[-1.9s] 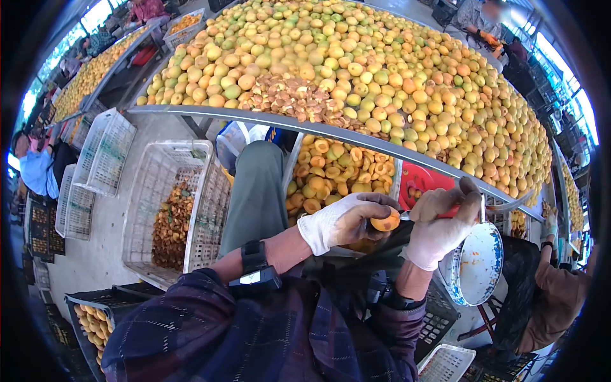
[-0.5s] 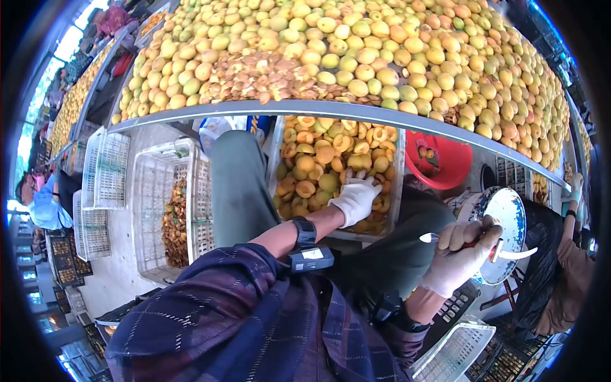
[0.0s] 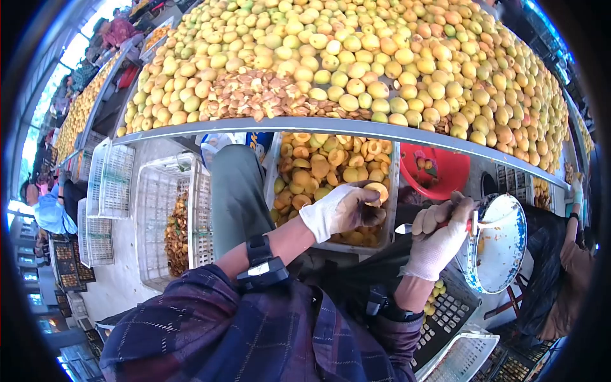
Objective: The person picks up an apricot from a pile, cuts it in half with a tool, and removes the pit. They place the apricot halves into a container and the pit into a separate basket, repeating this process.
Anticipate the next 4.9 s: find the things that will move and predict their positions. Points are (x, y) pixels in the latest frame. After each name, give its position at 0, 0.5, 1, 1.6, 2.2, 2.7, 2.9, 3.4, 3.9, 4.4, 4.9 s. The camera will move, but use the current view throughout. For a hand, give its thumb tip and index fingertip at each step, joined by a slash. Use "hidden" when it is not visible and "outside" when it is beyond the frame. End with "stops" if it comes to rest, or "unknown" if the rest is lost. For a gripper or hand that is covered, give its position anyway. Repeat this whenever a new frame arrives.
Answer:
red-handled curved pitting knife: (460, 224) (403, 202) (390, 202) (402, 189) (382, 232) (382, 236) (390, 230) (392, 238) (374, 242) (372, 242) (377, 244)
yellow-orange apricot: hidden hidden hidden (364, 170) (360, 199) (361, 200) (344, 185) (358, 201) (358, 199) (357, 204) (363, 210)
left hand: (375, 194)/(384, 192) (324, 139)/(331, 105) (307, 74)/(302, 64) (339, 160)/(364, 152) (333, 203)/(360, 171) (338, 211)/(369, 181) (320, 180)/(357, 176) (343, 197)/(371, 190) (341, 204)/(372, 184) (332, 195)/(372, 193) (336, 205)/(382, 203)
right hand: (472, 202)/(455, 193) (379, 197)/(381, 191) (374, 197)/(376, 189) (361, 185)/(385, 152) (340, 215)/(389, 178) (340, 223)/(388, 179) (364, 227)/(405, 186) (374, 227)/(396, 207) (404, 223)/(364, 227) (361, 241)/(367, 227) (366, 242)/(376, 231)

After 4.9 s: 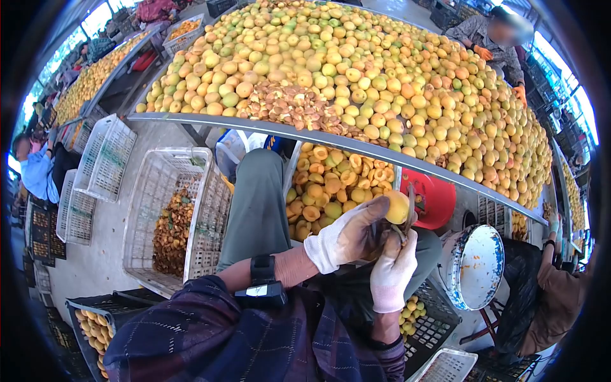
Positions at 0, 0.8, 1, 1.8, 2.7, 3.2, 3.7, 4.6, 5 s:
red-handled curved pitting knife: (401, 236) (404, 247) (399, 254) (411, 253) (427, 243) (456, 232) (456, 209) (430, 209) (430, 200)
yellow-orange apricot: (396, 207) (401, 223) (394, 231) (407, 232) (388, 225) (386, 232) (391, 226) (371, 218) (354, 209)
left hand: (381, 199)/(407, 205) (391, 218)/(407, 217) (392, 238)/(402, 225) (403, 245)/(413, 228) (384, 236)/(393, 221) (388, 208)/(399, 231) (388, 202)/(401, 219) (361, 179)/(381, 192) (354, 192)/(353, 190)
right hand: (394, 233)/(399, 227) (394, 245)/(398, 237) (387, 250)/(388, 241) (399, 251)/(392, 242) (418, 248)/(410, 245) (476, 223)/(462, 204) (479, 211)/(461, 196) (435, 190)/(420, 182) (419, 184)/(407, 187)

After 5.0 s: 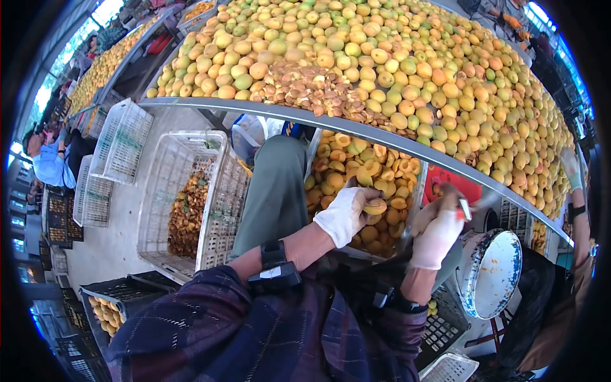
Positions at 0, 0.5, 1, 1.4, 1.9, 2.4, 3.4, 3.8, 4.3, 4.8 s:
red-handled curved pitting knife: (458, 210) (445, 210) (456, 209) (403, 155) (393, 135) (434, 194) (459, 211) (456, 216) (445, 209) (431, 192)
yellow-orange apricot: (375, 206) (381, 207) (386, 209) (376, 148) (376, 120) hidden hidden hidden hidden hidden
small yellow apricot: hidden hidden hidden hidden hidden hidden (465, 148) (443, 185) (416, 172) (413, 169)
left hand: (376, 188)/(375, 185) (385, 191)/(393, 198) (383, 180)/(394, 196) (374, 168)/(388, 145) (367, 130)/(365, 127) (389, 91)/(387, 71) (467, 160)/(469, 139) (438, 206)/(453, 168) (398, 155)/(425, 167) (401, 162)/(422, 171)
right hand: (448, 191)/(435, 191) (430, 189)/(425, 180) (463, 180)/(453, 166) (382, 149)/(380, 142) (382, 121)/(385, 123) (420, 186)/(423, 176) (450, 203)/(453, 192) (446, 212)/(439, 200) (439, 210)/(436, 196) (423, 188)/(425, 179)

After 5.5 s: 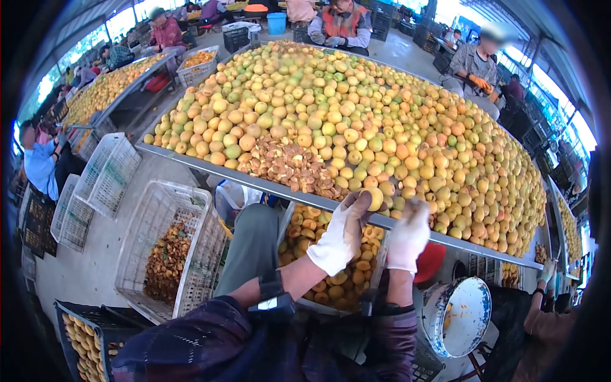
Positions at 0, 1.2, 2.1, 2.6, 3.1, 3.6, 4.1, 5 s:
red-handled curved pitting knife: (412, 218) (379, 244) (372, 252) (366, 269) (370, 276) (372, 283) (375, 289) (434, 288)
small yellow apricot: (371, 199) (369, 222) (354, 218) (360, 245) (360, 256) (359, 266) (366, 270) (357, 279)
left hand: (365, 195)/(373, 193) (364, 225)/(369, 212) (342, 213)/(361, 211) (348, 245)/(365, 241) (358, 263)/(371, 246) (362, 281)/(371, 261) (366, 288)/(376, 269) (360, 265)/(374, 270)
right hand: (407, 204)/(413, 203) (393, 235)/(374, 244) (366, 253)/(369, 245) (361, 269)/(368, 259) (362, 276)/(366, 265) (359, 281)/(360, 276) (364, 288)/(363, 282) (462, 282)/(438, 262)

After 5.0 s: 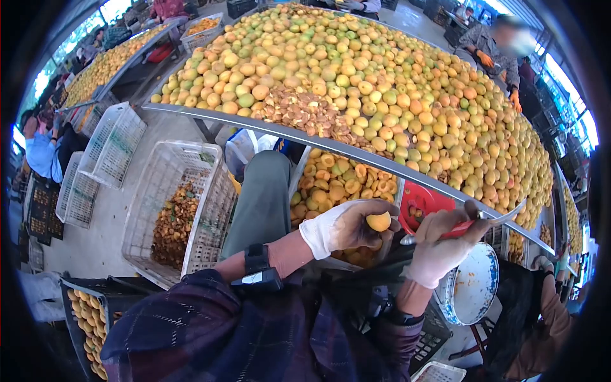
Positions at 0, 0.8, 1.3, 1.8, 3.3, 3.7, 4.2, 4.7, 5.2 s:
red-handled curved pitting knife: (458, 229) (433, 198) (446, 206) (425, 204) (423, 194) (415, 189) (402, 201) (404, 211) (423, 212)
small yellow apricot: (379, 221) (377, 218) (381, 218) (371, 214) (372, 205) (366, 207) (381, 191) hidden hidden
yellow apricot: hidden hidden hidden hidden hidden hidden hidden (405, 137) (416, 143)
left hand: (383, 204)/(395, 212) (381, 201)/(388, 205) (383, 202)/(393, 217) (372, 166)/(375, 184) (370, 185)/(379, 201) (360, 188)/(368, 200) (372, 191)/(373, 181) (399, 134)/(404, 124) (415, 148)/(419, 137)
right hand: (486, 224)/(462, 201) (457, 192)/(430, 176) (447, 184)/(426, 183) (428, 179)/(411, 193) (427, 173)/(414, 177) (423, 170)/(408, 173) (380, 198)/(379, 194) (390, 203)/(388, 200) (410, 201)/(408, 194)

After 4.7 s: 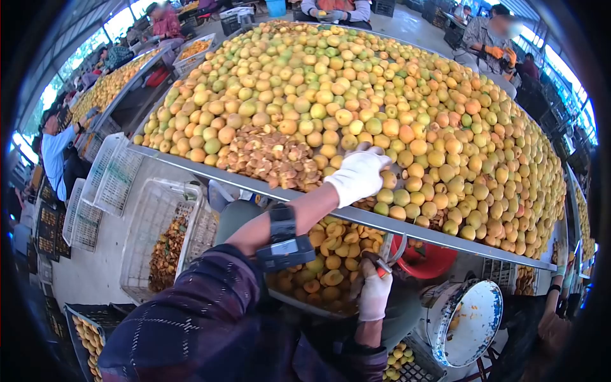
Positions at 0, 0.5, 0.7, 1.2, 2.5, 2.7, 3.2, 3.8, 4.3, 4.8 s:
red-handled curved pitting knife: (382, 269) (400, 276) (394, 285) (376, 308) (349, 303) (345, 295) (347, 297) (345, 312) (409, 315) (385, 288)
yellow apricot: (388, 179) (392, 198) (368, 240) (349, 282) (337, 282) (334, 277) (333, 279) (327, 292) (336, 290) (336, 283)
left hand: (379, 176)/(387, 162) (388, 208)/(398, 187) (356, 239)/(375, 230) (321, 276)/(352, 273) (334, 285)/(344, 265) (319, 279)/(347, 266) (324, 286)/(347, 275) (320, 306)/(339, 281) (337, 269)/(351, 286) (333, 270)/(348, 272)
right hand: (364, 262)/(364, 256) (384, 265)/(384, 254) (369, 273)/(387, 249) (349, 294)/(347, 273) (336, 303)/(344, 294) (331, 296)/(340, 281) (328, 297)/(333, 284) (327, 312)/(333, 302) (442, 307)/(418, 282) (417, 275)/(390, 255)

